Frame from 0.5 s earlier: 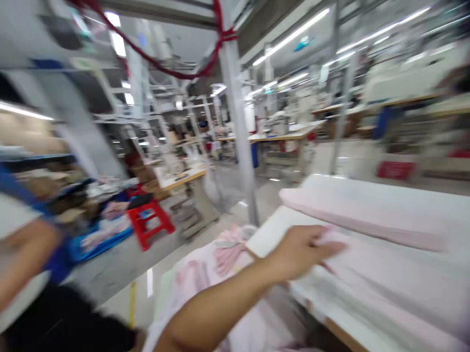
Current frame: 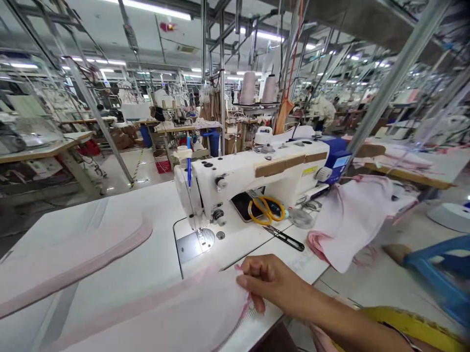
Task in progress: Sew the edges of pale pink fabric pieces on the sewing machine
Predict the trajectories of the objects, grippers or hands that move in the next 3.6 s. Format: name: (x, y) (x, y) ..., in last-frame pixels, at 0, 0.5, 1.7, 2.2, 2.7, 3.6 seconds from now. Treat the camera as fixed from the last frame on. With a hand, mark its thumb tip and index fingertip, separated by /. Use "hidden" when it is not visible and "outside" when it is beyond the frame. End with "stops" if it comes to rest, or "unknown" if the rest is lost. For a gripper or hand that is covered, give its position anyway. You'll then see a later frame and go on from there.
pale pink fabric piece with darker trim: (180, 318) (187, 307) (186, 300) (182, 286) (197, 285) (201, 280)
right hand: (234, 278)/(244, 290) (202, 280)/(196, 282) (241, 275)/(244, 277) (230, 291)/(219, 284) (227, 289)/(219, 284) (228, 282)/(228, 283)

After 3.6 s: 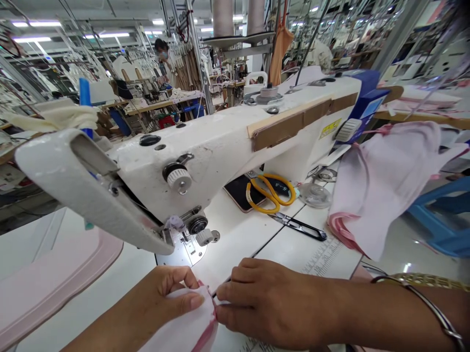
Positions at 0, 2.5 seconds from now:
pale pink fabric piece with darker trim: (187, 328) (179, 291)
right hand: (229, 324)/(230, 316) (206, 278)/(196, 275)

